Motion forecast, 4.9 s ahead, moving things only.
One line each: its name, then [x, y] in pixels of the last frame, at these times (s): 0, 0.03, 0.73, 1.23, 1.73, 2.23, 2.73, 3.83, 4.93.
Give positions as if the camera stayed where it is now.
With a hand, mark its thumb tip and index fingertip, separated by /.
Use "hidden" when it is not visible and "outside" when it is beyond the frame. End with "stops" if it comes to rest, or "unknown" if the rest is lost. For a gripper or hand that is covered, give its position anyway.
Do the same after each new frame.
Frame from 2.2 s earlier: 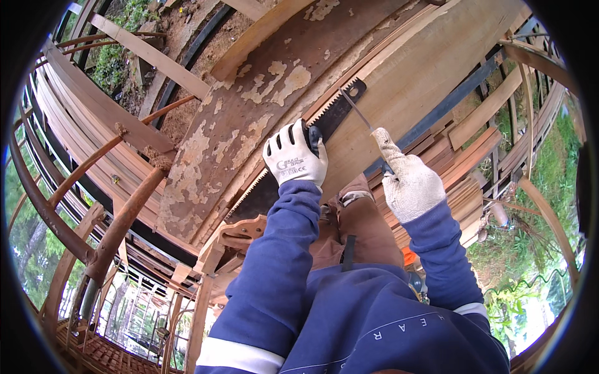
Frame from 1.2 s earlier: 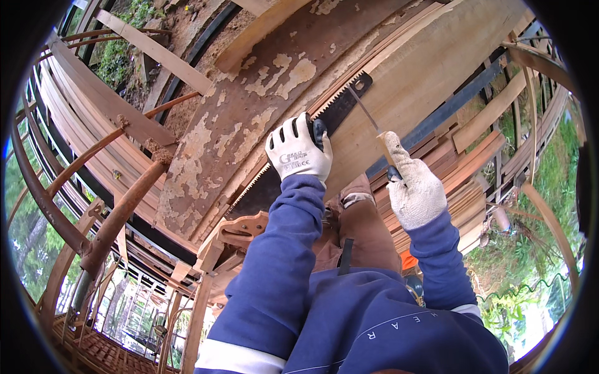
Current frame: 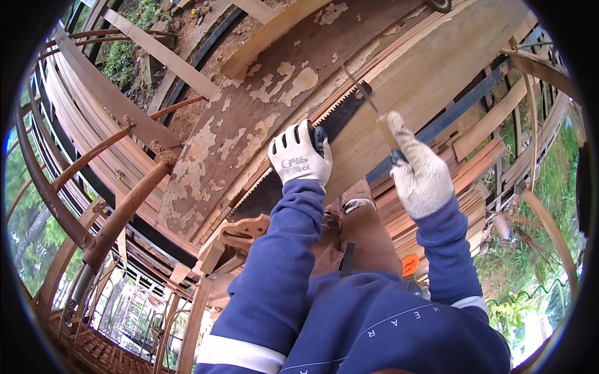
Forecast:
metal file with wooden handle: [377, 113] [378, 119] [359, 113] [386, 123] [370, 142] [369, 136] [377, 114] [356, 124] [364, 147]
right hand: [398, 161]/[395, 120] [397, 167]/[394, 127] [383, 150]/[370, 113] [396, 163]/[398, 132] [386, 179]/[382, 145] [391, 177]/[376, 133] [395, 164]/[396, 117] [376, 169]/[366, 131] [383, 186]/[372, 148]

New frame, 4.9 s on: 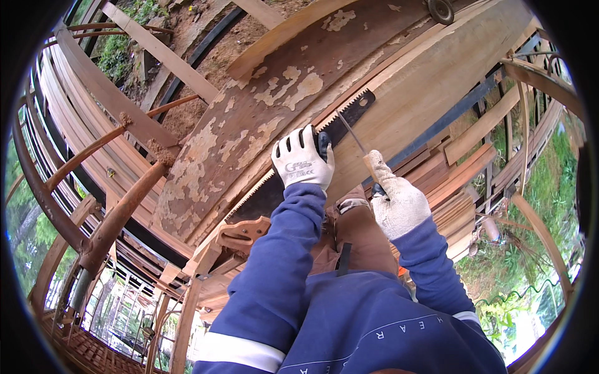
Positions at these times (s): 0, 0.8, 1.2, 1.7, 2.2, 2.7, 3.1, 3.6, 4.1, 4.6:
metal file with wooden handle: [365, 152] [364, 151] [360, 145] [372, 120] [365, 155] [360, 144] [391, 127] [364, 157] [357, 156] [340, 126]
right hand: [382, 191]/[373, 154] [387, 189]/[378, 153] [376, 176]/[372, 142] [393, 169]/[390, 126] [381, 194]/[377, 160] [375, 178]/[369, 141] [396, 174]/[408, 135] [380, 197]/[378, 162] [372, 193]/[369, 158] [357, 158]/[351, 124]

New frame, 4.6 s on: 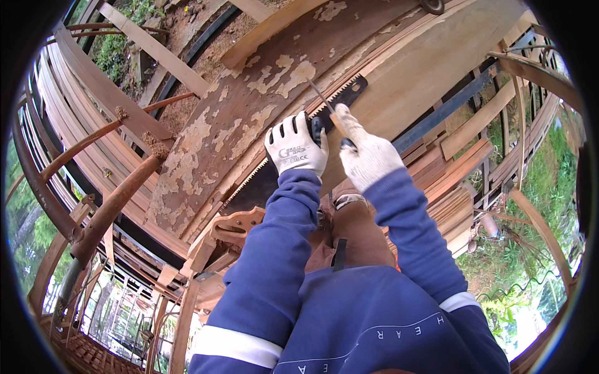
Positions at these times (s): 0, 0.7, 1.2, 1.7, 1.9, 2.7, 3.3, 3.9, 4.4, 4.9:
metal file with wooden handle: [332, 112] [352, 143] [346, 134] [341, 142] [344, 146] [322, 108] [348, 146] [320, 103] [351, 146] [352, 146]
right hand: [351, 144]/[342, 110] [370, 180]/[367, 145] [361, 170]/[358, 130] [363, 180]/[353, 146] [367, 188]/[358, 154] [343, 140]/[336, 105] [366, 181]/[361, 146] [347, 138]/[336, 103] [368, 183]/[363, 148] [369, 179]/[361, 142]

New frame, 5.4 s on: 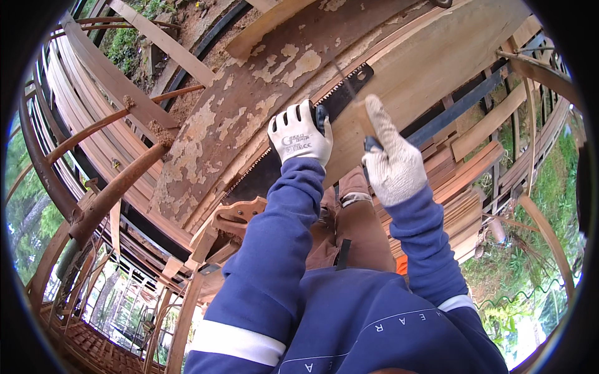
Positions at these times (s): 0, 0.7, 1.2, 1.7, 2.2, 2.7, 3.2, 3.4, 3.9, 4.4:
metal file with wooden handle: [358, 102] [355, 134] [376, 87] [359, 133] [351, 121] [363, 119] [343, 144] [343, 146] [346, 140] [320, 94]
left hand: [324, 118]/[306, 102] [324, 122]/[308, 102] [324, 119]/[308, 102] [324, 119]/[309, 102] [326, 122]/[310, 103] [321, 114]/[304, 94] [297, 116]/[289, 108] [302, 118]/[293, 112] stops
right hand: [367, 146]/[368, 103] [372, 168]/[367, 132] [381, 140]/[389, 95] [381, 174]/[371, 134] [375, 160]/[359, 117] [370, 163]/[378, 122] [358, 188]/[358, 149] [358, 189]/[356, 152] [364, 183]/[356, 144] [342, 134]/[338, 90]

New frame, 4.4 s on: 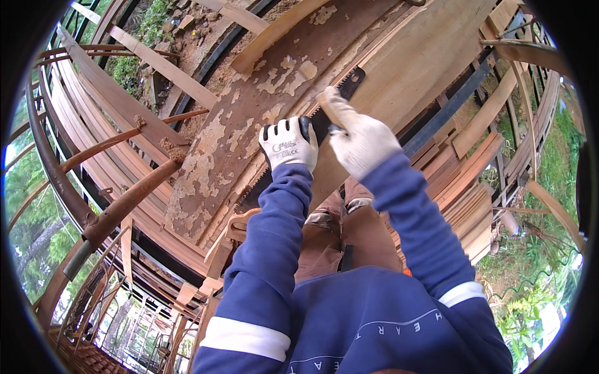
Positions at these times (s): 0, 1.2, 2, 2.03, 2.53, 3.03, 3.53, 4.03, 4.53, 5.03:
metal file with wooden handle: [321, 97] [347, 141] [344, 109] [345, 115] [343, 133] [345, 138] [347, 141] [341, 135] [334, 105] [348, 144]
right hand: [345, 131]/[337, 92] [371, 178]/[360, 143] [362, 152]/[354, 111] [366, 156]/[360, 114] [370, 168]/[352, 134] [365, 173]/[354, 137] [367, 178]/[357, 142] [356, 171]/[347, 129] [346, 147]/[347, 103] [365, 178]/[359, 145]

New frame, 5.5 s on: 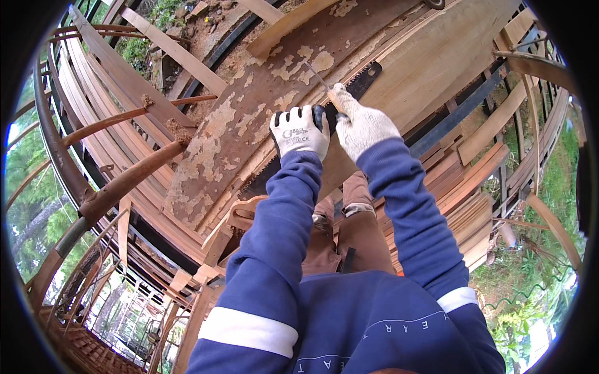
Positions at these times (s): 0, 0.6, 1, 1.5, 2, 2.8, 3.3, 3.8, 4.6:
metal file with wooden handle: [329, 91] [352, 136] [334, 111] [353, 135] [354, 139] [354, 140] [329, 106] [349, 141] [356, 86]
right hand: [347, 118]/[338, 88] [371, 174]/[362, 139] [352, 140]/[343, 109] [368, 169]/[363, 136] [371, 173]/[362, 137] [368, 173]/[364, 139] [346, 134]/[337, 99] [365, 178]/[359, 141] [366, 129]/[370, 87]

